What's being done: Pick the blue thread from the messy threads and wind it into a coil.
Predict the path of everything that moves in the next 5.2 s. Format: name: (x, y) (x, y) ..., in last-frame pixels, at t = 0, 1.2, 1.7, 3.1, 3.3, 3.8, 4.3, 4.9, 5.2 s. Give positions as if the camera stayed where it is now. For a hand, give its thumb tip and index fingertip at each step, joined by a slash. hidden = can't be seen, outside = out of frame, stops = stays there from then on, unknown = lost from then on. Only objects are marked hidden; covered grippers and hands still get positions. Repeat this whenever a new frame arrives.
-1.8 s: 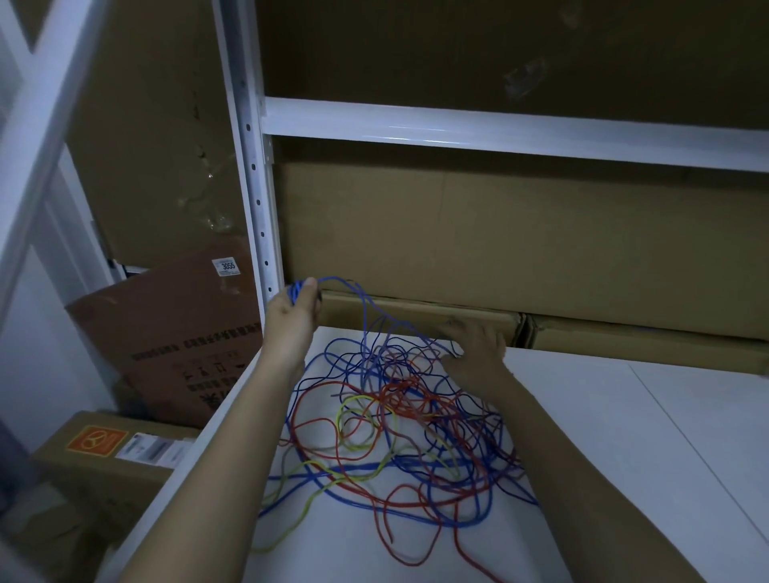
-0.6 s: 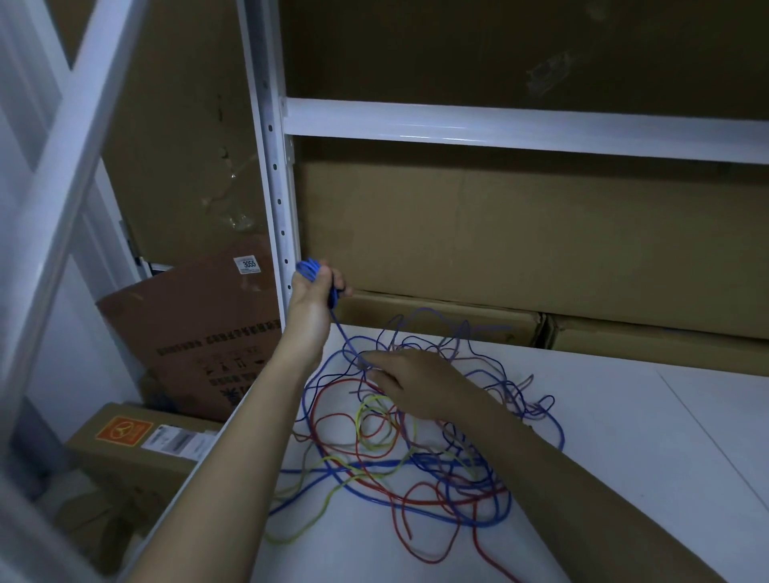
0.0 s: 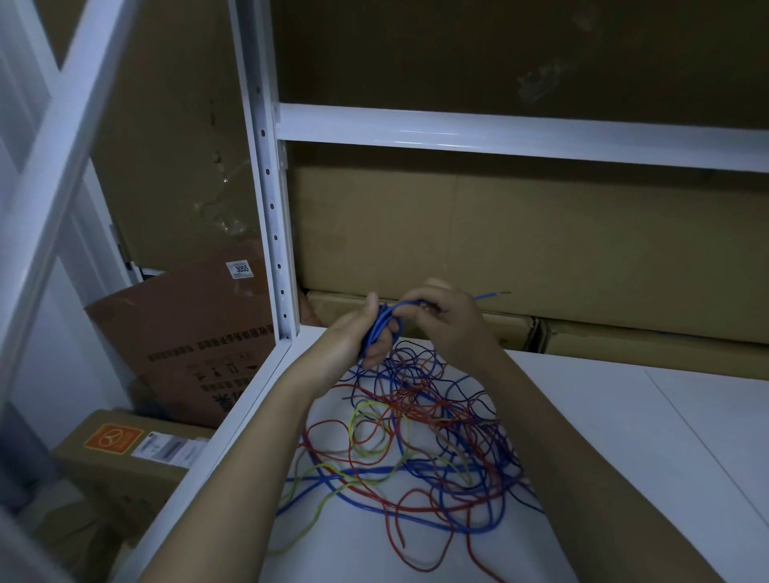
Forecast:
blue thread coil: (379, 327) (338, 285) (321, 298) (343, 291) (338, 317) (370, 334) (337, 282) (373, 320) (384, 333)
left hand: (378, 290)/(399, 335) (363, 292)/(351, 308) (348, 304)/(338, 323) (376, 307)/(360, 309) (373, 326)/(347, 339) (372, 301)/(366, 345) (324, 254)/(357, 268) (374, 312)/(380, 337) (384, 315)/(407, 335)
right hand: (397, 304)/(394, 312) (381, 342)/(376, 346) (390, 335)/(394, 348) (379, 350)/(387, 369) (389, 343)/(387, 356) (390, 302)/(378, 309) (386, 323)/(387, 332) (378, 339)/(389, 345) (396, 315)/(396, 316)

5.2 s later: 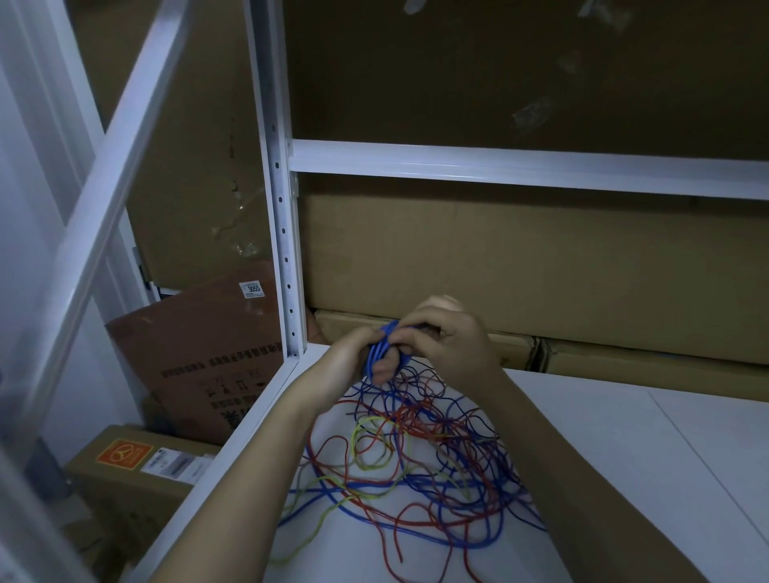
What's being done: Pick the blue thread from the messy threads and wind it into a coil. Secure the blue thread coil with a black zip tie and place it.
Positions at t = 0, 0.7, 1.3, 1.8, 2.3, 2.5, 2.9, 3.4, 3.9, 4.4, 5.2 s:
blue thread coil: (383, 349) (396, 353) (392, 366) (370, 400) (409, 456) (485, 487) outside outside outside outside outside
left hand: (384, 331)/(405, 351) (382, 316)/(401, 358) (373, 317)/(395, 368) (364, 371)/(355, 389) (409, 415)/(409, 423) (489, 447)/(482, 446) outside outside outside outside outside
right hand: (394, 331)/(394, 333) (410, 338)/(400, 342) (404, 345)/(401, 345) (383, 383)/(373, 362) (435, 442)/(435, 429) (521, 474)/(500, 459) outside outside outside outside outside

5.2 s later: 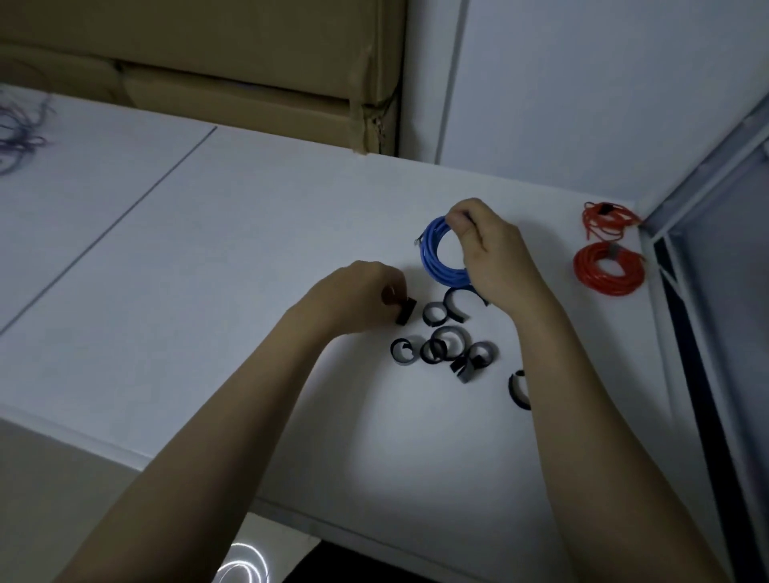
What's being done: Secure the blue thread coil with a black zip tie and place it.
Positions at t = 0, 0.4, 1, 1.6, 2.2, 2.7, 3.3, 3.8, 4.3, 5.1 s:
blue thread coil: (447, 251) (463, 234) (472, 239) (467, 245) (461, 238) (473, 222) (469, 215) stops
black strap tie: (404, 309) (427, 233) (455, 204) (463, 199) (460, 180) (481, 180) (480, 181) (474, 187) (481, 181) (480, 182)
left hand: (404, 307)/(402, 305) (441, 236)/(421, 229) (458, 205)/(447, 209) (460, 202)/(459, 207) (458, 173)/(457, 180) (466, 199)/(479, 173) (459, 188)/(475, 167) (455, 192)/(470, 172) (460, 187)/(480, 164) (465, 193)/(479, 168)
right hand: (452, 212)/(446, 226) (479, 193)/(462, 207) (480, 200)/(470, 215) (474, 205)/(468, 219) (469, 195)/(463, 211) (497, 182)/(480, 197) (498, 185)/(498, 163) (486, 204)/(486, 186) (497, 193)/(493, 171) (495, 202)/(490, 178)

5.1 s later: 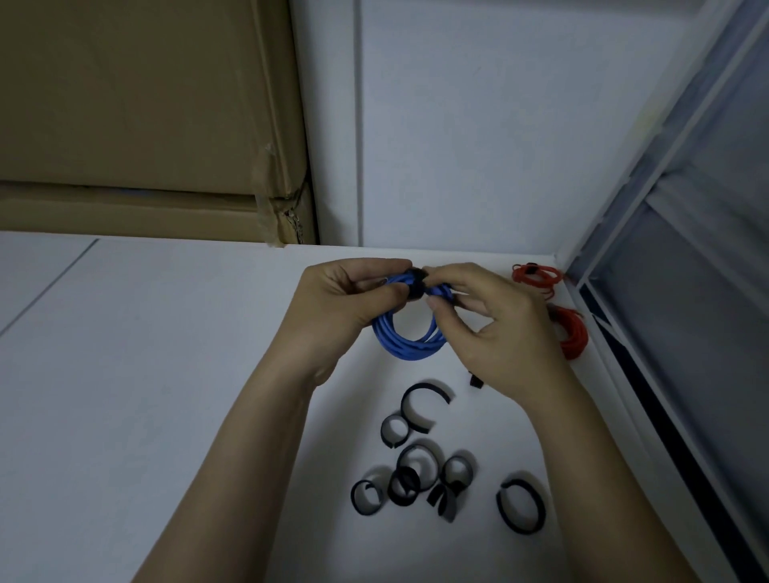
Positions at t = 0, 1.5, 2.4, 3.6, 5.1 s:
blue thread coil: (411, 317) (418, 317) (427, 329) (482, 276) (474, 298)
black strap tie: (416, 284) (419, 277) (435, 287) (491, 249) (475, 284)
left hand: (400, 293)/(409, 265) (409, 283)/(417, 260) (423, 299)/(446, 276) (460, 255)/(452, 247) (35, 316)/(18, 297)
right hand: (436, 300)/(424, 275) (453, 282)/(431, 283) (437, 281)/(440, 283) (486, 261)/(486, 251) (253, 282)/(247, 260)

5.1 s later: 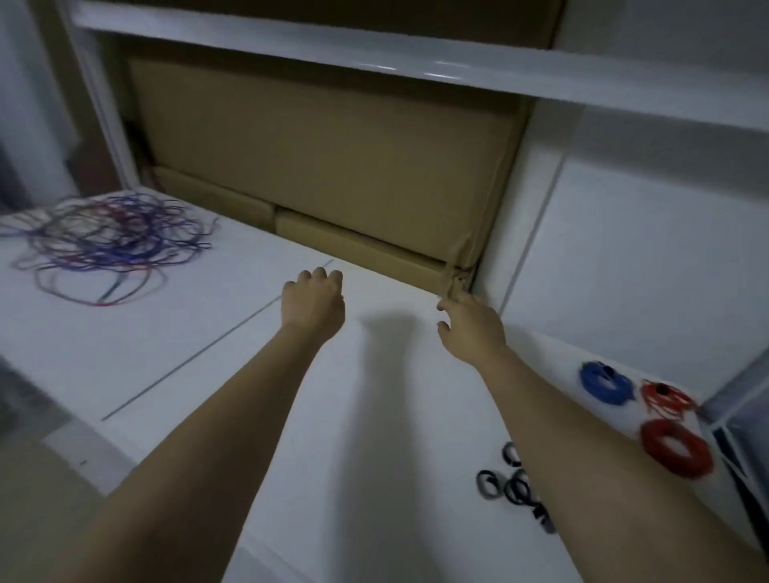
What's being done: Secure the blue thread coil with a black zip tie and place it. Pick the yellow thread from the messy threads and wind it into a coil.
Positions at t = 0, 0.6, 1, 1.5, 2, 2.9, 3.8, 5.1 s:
yellow thread: (82, 221) (82, 221) (82, 221) (82, 221) (36, 246) (116, 155) (107, 156) (114, 154)
tangle of red and blue threads: (118, 237) (118, 237) (118, 237) (118, 237) (118, 237) (106, 227) (100, 225) (100, 225)
left hand: (338, 291)/(331, 279) outside outside outside (0, 200)/(6, 212) (33, 133)/(48, 147) (62, 87)/(51, 94) (21, 54)/(23, 62)
right hand: (442, 315)/(440, 300) (136, 232)/(142, 218) (59, 167)/(65, 155) (29, 209)/(52, 208) (23, 216)/(14, 223) (66, 64)/(87, 73) (68, 137)/(63, 136) (102, 146)/(105, 145)

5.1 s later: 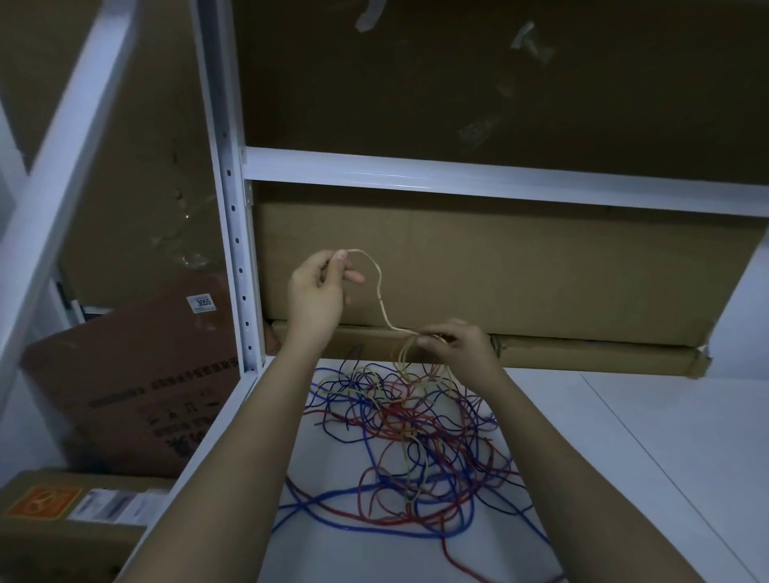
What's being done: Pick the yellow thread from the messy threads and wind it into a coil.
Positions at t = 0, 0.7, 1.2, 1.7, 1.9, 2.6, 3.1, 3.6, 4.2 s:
yellow thread: (405, 343) (387, 307) (372, 352) (392, 327) (403, 296) (373, 322) (349, 355) (350, 374) (377, 368)
left hand: (336, 250)/(352, 261) (361, 235)/(375, 259) (335, 250)/(360, 244) (383, 299)/(394, 302) (381, 290)/(401, 308) (356, 301)/(354, 327) (315, 305)/(323, 304) (334, 336)/(352, 338) (358, 338)/(361, 361)
right hand: (419, 340)/(416, 337) (388, 305)/(371, 299) (377, 352)/(364, 356) (397, 314)/(393, 311) (396, 292)/(413, 298) (368, 301)/(384, 307) (354, 362)/(351, 347) (347, 368)/(352, 363) (368, 339)/(378, 350)

